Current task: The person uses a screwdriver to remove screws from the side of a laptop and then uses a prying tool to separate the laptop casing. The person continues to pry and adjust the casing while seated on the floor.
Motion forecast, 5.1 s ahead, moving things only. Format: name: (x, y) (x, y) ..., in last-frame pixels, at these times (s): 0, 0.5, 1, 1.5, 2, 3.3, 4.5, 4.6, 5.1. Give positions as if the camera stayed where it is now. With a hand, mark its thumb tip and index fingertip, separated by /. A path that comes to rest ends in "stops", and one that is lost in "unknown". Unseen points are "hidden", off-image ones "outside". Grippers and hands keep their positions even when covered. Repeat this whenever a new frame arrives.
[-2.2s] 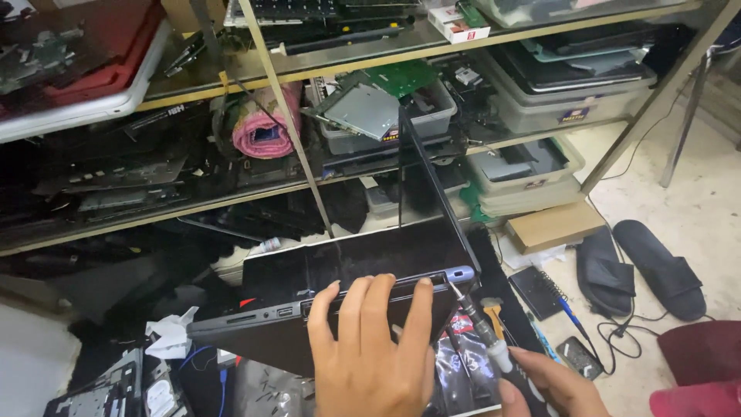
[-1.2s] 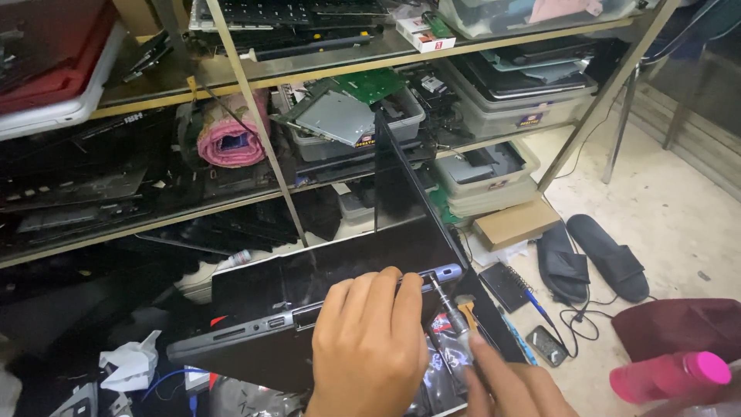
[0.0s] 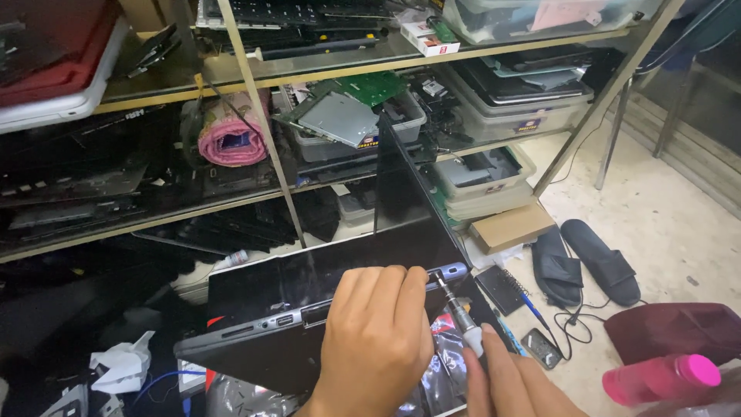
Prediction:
right hand: (476, 349)/(488, 335) (480, 352)/(488, 334) (479, 344)/(489, 341) (476, 348)/(487, 342) (469, 348)/(489, 334) (477, 343)/(492, 335) (472, 366)/(475, 353) (477, 352)/(485, 336) (473, 353)/(489, 342)

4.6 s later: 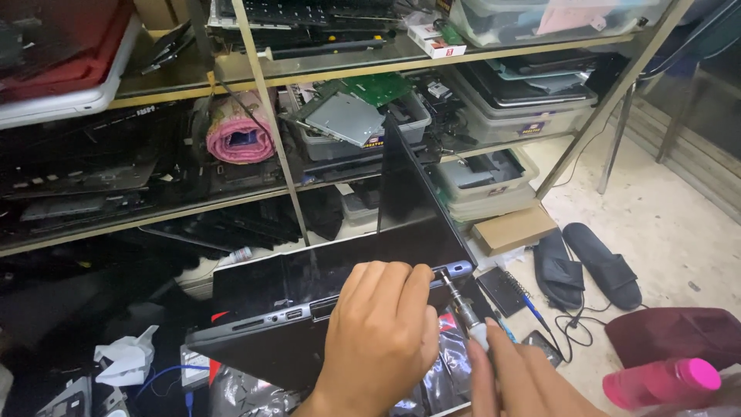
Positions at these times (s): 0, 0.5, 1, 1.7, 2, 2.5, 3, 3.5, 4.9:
open black and gray laptop: (375, 283) (374, 282) (380, 282) (398, 275) (399, 276) (404, 272) (409, 286) (403, 284) (400, 281)
black and silver precision screwdriver: (478, 332) (479, 332) (486, 330) (489, 219) (456, 251) (434, 255) (437, 252) stops
red and black screwdriver: hidden hidden hidden hidden hidden hidden hidden (442, 293) (372, 336)
left hand: (412, 296)/(424, 284) (411, 293)/(424, 281) (423, 297)/(429, 281) (418, 320)/(436, 278) (418, 311)/(440, 278) (418, 319)/(442, 277) (466, 384)/(463, 352) (443, 319)/(437, 296) (396, 329)/(333, 348)
right hand: (479, 347)/(487, 331) (475, 348)/(491, 337) (488, 340)/(501, 320) (458, 258)/(445, 232) (454, 270)/(455, 271) (450, 276)/(484, 259) (449, 270)/(478, 255) (440, 266)/(482, 247) (438, 274)/(479, 249)

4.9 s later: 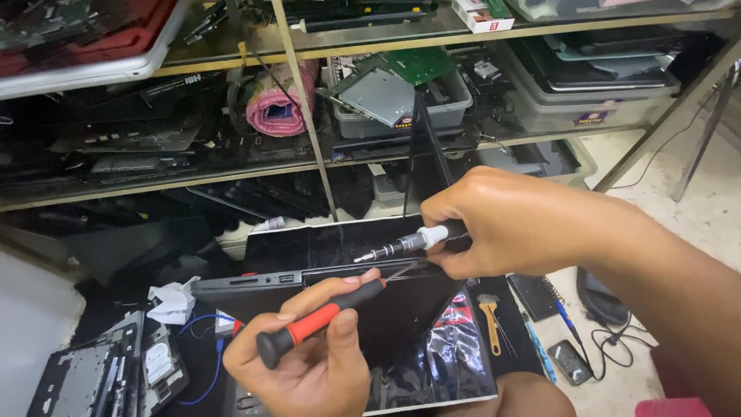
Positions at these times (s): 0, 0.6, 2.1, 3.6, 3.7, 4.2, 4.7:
open black and gray laptop: (388, 265) (387, 265) (386, 265) (384, 266) (383, 267) (372, 264) (363, 267)
black and silver precision screwdriver: (430, 236) (429, 238) (431, 238) (437, 224) (447, 210) (516, 345) (465, 337)
red and black screwdriver: (326, 313) (329, 314) (341, 330) (334, 265) (334, 265) (343, 258) (347, 257)
left hand: (350, 310)/(288, 318) (352, 307)/(289, 320) (373, 323)/(362, 300) (384, 253)/(366, 254) (386, 253)/(367, 255) (397, 246)/(386, 254) (400, 256)/(392, 264)
right hand: (429, 263)/(474, 243) (430, 262)/(474, 242) (431, 266)/(469, 247) (431, 254)/(467, 246) (436, 241)/(460, 238) (546, 396)/(534, 331) (487, 361)/(477, 321)

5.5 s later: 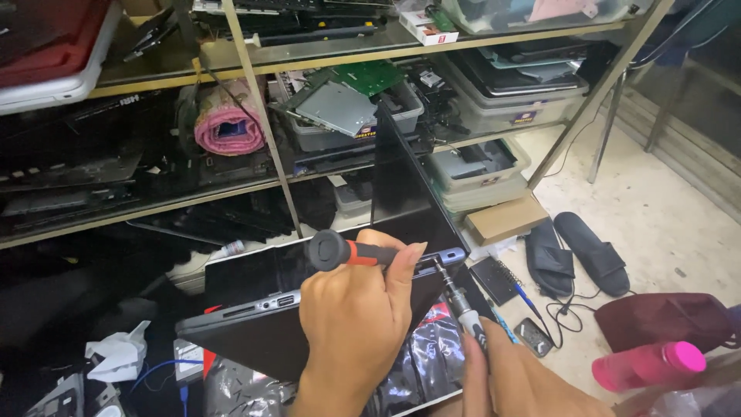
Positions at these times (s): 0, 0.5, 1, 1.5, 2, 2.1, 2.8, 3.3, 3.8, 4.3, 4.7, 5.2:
red and black screwdriver: (359, 253) (357, 254) (357, 253) (380, 241) (394, 306) (392, 310) (383, 278) (382, 273) (384, 277) (380, 262) (378, 258) (380, 263)
left hand: (412, 250)/(396, 265) (411, 251)/(393, 275) (410, 251)/(394, 266) (429, 247)/(402, 266) (446, 279)/(433, 265) (446, 280)/(434, 266) (430, 259)/(433, 272) (425, 258)/(432, 269) (426, 259)/(431, 273) (421, 253)/(425, 267) (421, 254)/(419, 265) (418, 253)/(423, 271)
right hand: (476, 331)/(487, 326) (473, 335)/(492, 309) (475, 329)/(487, 316) (492, 344)/(484, 320) (488, 343)/(476, 314) (489, 342)/(476, 314) (478, 331)/(485, 311) (479, 327)/(489, 316) (464, 340)/(478, 321) (465, 331)/(477, 318) (466, 329)/(477, 312) (464, 346)/(467, 334)

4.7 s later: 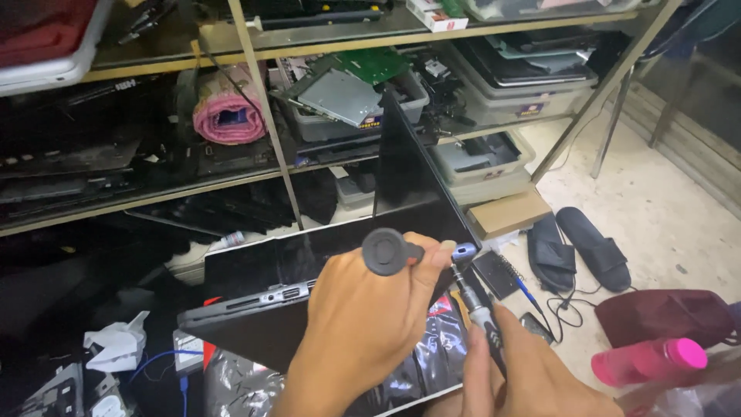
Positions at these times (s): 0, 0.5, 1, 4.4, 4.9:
black and silver precision screwdriver: (482, 319) (478, 312) (537, 328) hidden hidden
red and black screwdriver: (394, 251) (396, 258) (387, 259) (388, 225) (392, 225)
left hand: (440, 249)/(435, 260) (438, 247)/(440, 265) (451, 245)/(449, 253) (439, 232)/(420, 285) (437, 231)/(419, 278)
right hand: (483, 326)/(494, 309) (481, 343)/(483, 331) (531, 330)/(534, 320) unknown

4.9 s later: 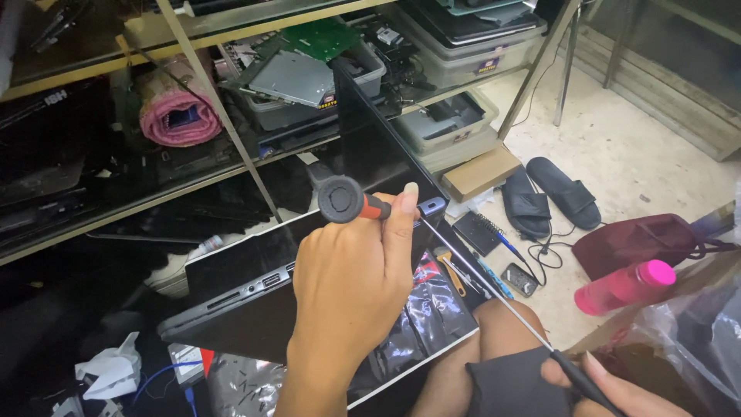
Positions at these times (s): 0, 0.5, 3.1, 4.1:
long thin black-handled screwdriver: (537, 337) (531, 332) (517, 337) (511, 338)
left hand: (407, 202)/(398, 252) (407, 204)/(395, 257) (403, 194)/(418, 230) (399, 196)/(416, 232)
right hand: (591, 354)/(545, 368) (569, 370)/(537, 356) (546, 366)/(502, 380) (532, 386)/(559, 396)

